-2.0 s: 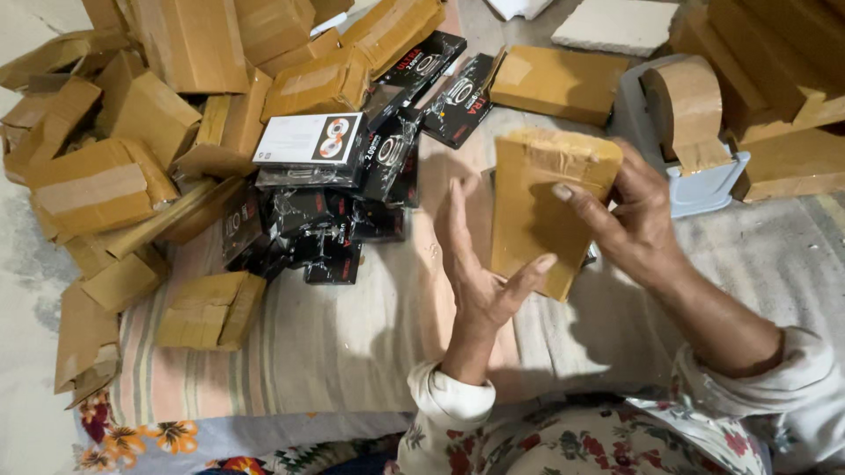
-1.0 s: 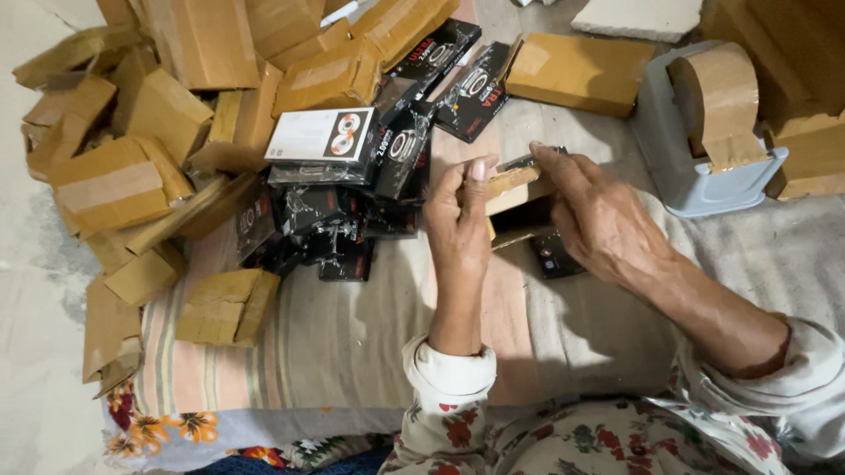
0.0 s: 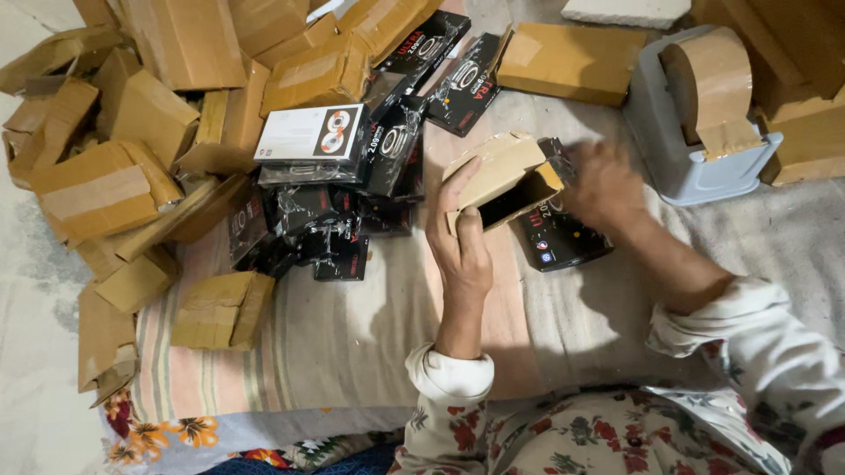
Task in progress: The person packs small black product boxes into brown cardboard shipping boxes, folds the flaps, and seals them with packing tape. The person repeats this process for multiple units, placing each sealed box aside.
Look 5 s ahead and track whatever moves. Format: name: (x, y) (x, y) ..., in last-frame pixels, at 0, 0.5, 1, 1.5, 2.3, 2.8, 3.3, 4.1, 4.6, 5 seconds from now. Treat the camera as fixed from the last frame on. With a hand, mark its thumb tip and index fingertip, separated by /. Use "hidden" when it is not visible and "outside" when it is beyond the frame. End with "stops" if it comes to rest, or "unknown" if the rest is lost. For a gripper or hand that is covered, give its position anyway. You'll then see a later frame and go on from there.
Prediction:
brown cardboard shipping box: (507, 185) (510, 179) (528, 204) (492, 175) (564, 192) (574, 211) (571, 208) (564, 197) (519, 198) (519, 198)
black smart watch box: (561, 224) (672, 169) (640, 135) (481, 189) (556, 207) (581, 212) hidden hidden hidden hidden
left hand: (468, 206)/(472, 164) (447, 199)/(484, 151) (477, 174)/(500, 157) (423, 171)/(454, 142) (513, 177)/(502, 154) (523, 185)/(542, 169) (536, 195)/(541, 174) (600, 212)/(614, 104) (686, 66)/(652, 98) (671, 79)/(657, 94)
right hand: (535, 186)/(572, 150) (697, 157)/(713, 135) (644, 134)/(667, 112) (549, 192)/(579, 101) (606, 165)/(609, 145) (618, 168)/(604, 161) (615, 178)/(600, 163) (775, 165)/(781, 157) (724, 145)/(748, 120) (716, 132)/(738, 122)

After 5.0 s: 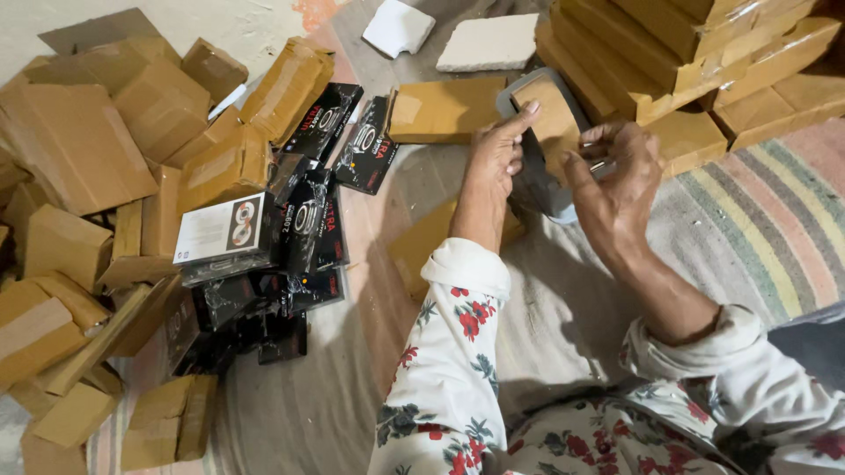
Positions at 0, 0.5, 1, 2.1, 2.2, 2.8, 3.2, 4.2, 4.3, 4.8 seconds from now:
brown cardboard shipping box: (429, 240) (429, 240) (429, 240) (429, 240) (429, 240) (429, 240) (439, 239) (474, 233) (459, 249) (441, 279)
black smart watch box: hidden hidden hidden hidden hidden hidden hidden (459, 195) (434, 210) (437, 228)
strip of brown packing tape: (565, 158) (595, 195) (592, 192) (596, 198) (596, 200) (573, 211) (603, 237) (539, 134) (518, 133) (507, 144)
left hand: (533, 103)/(530, 115) (557, 125)/(556, 128) (554, 126)/(553, 123) (574, 141)/(558, 142) (578, 147)/(562, 143) (577, 157)/(561, 150) (508, 161)/(497, 156) (500, 216)/(385, 202) (469, 228)/(372, 207) (413, 249)/(401, 224)
right hand: (576, 147)/(590, 136) (606, 187)/(614, 195) (605, 193)/(609, 200) (598, 206)/(605, 215) (594, 209)/(602, 220) (580, 220)/(588, 219) (612, 248)/(626, 264) (542, 147)/(547, 179) (520, 151)/(519, 166) (513, 161)/(502, 173)

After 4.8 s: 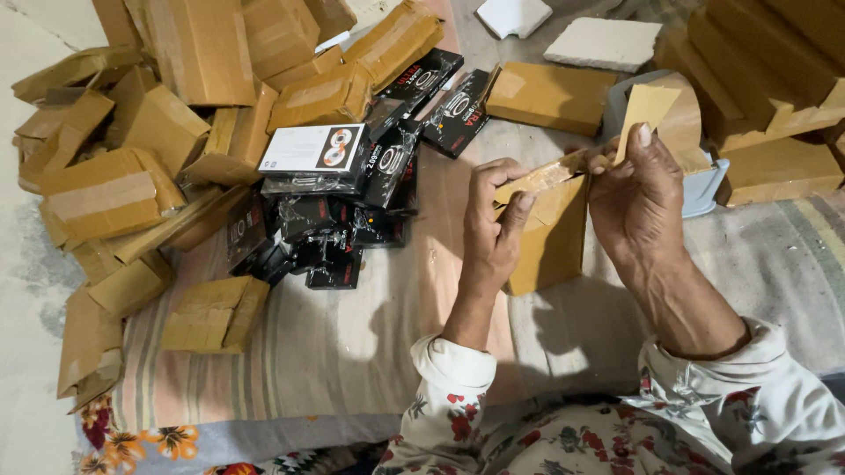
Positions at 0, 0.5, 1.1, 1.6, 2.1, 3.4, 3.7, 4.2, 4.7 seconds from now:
brown cardboard shipping box: (544, 224) (547, 228) (538, 225) (540, 231) (539, 231) (582, 236) (578, 236) (561, 231) (546, 231)
strip of brown packing tape: (644, 116) (631, 129) (600, 201) (596, 214) (592, 238) (575, 259) (566, 245) (549, 241) (536, 217)
left hand: (528, 190)/(519, 168) (521, 195)/(528, 181) (508, 209)/(510, 181) (507, 231)/(522, 184) (517, 265)/(522, 205) (589, 334)/(574, 221) (569, 289)/(562, 211) (517, 241)/(542, 197) (501, 238)/(541, 198)
right hand: (645, 132)/(628, 143) (631, 149)/(619, 161) (609, 216)/(609, 217) (607, 226)/(605, 231) (607, 249)/(604, 258) (574, 267)/(578, 276) (564, 278)/(568, 284) (606, 228)/(609, 192) (525, 249)/(538, 166)

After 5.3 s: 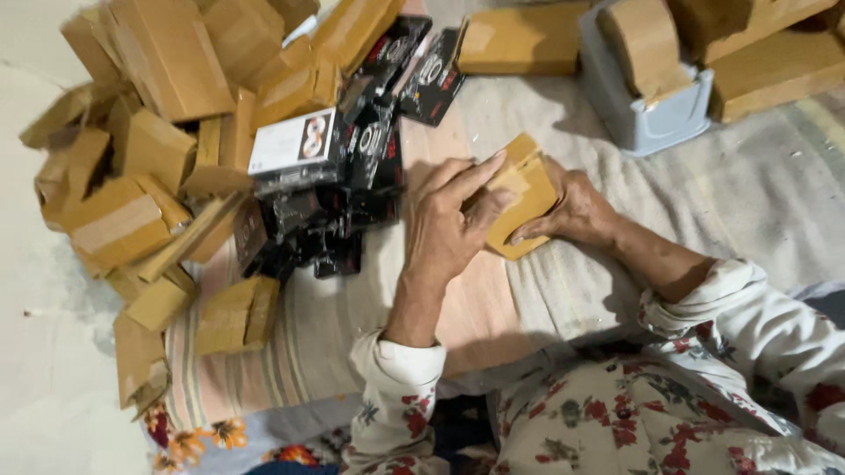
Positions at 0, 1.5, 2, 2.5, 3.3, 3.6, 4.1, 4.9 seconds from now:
brown cardboard shipping box: (520, 198) (498, 188) (497, 182) (496, 188) (488, 181) (498, 190) (494, 188) (487, 191)
left hand: (520, 190)/(499, 159) (480, 160)/(463, 154) (483, 163)/(466, 166) (486, 164)/(462, 168) (487, 209)/(464, 173) (470, 169)/(440, 161) (471, 158)/(454, 163) (489, 193)/(454, 169)
right hand: (522, 236)/(514, 169) (489, 171)/(503, 156) (492, 174)/(501, 148) (493, 174)/(503, 152) (521, 197)/(520, 165) (515, 158)/(530, 127) (500, 176)/(518, 140) (496, 183)/(511, 135)

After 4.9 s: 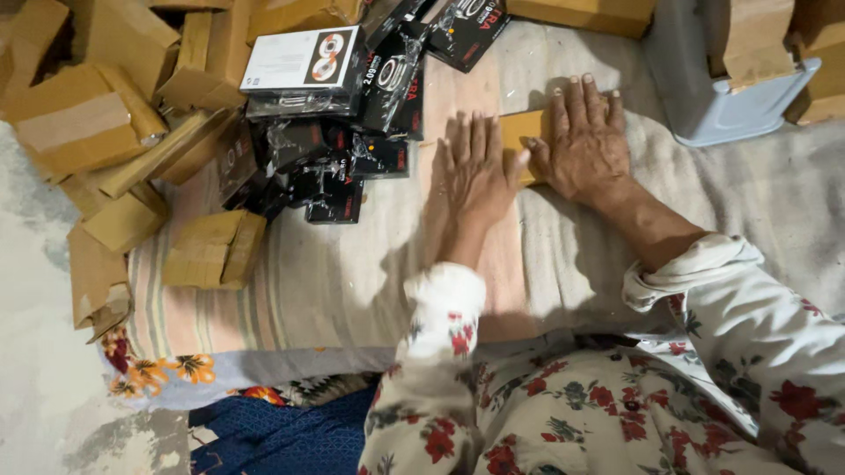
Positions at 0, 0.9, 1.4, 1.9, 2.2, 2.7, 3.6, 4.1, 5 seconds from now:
brown cardboard shipping box: (522, 148) (541, 147) (539, 140) (551, 138) (563, 123) (548, 145) (551, 130) (540, 121) (545, 111)
left hand: (524, 151)/(489, 117) (527, 122)/(504, 111) (520, 122)/(499, 118) (532, 122)/(506, 116) (545, 106)/(525, 99) (546, 127)/(513, 119) (538, 120)/(513, 127) (522, 105)/(507, 121) (533, 129)/(518, 112)
right hand: (534, 140)/(561, 89) (543, 131)/(577, 87) (549, 118)/(578, 105) (547, 121)/(581, 102) (567, 106)/(591, 86) (555, 131)/(586, 105) (561, 129)/(591, 102) (568, 115)/(586, 106) (565, 139)/(593, 104)

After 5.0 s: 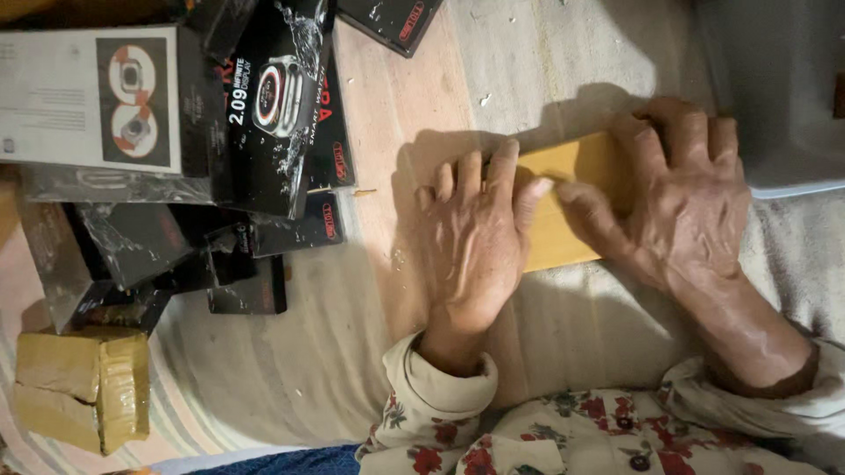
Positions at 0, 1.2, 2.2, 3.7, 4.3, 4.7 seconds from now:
brown cardboard shipping box: (570, 201) (562, 241) hidden hidden hidden hidden
brown cardboard box with tape patch: outside outside outside outside outside (547, 116)
left hand: (535, 182)/(508, 142) (546, 289)/(509, 157) (491, 122)/(491, 81) (487, 102)/(482, 89) (361, 94)/(444, 58) (480, 113)/(460, 58)
right hand: (584, 186)/(634, 127) (591, 294)/(551, 154) unknown

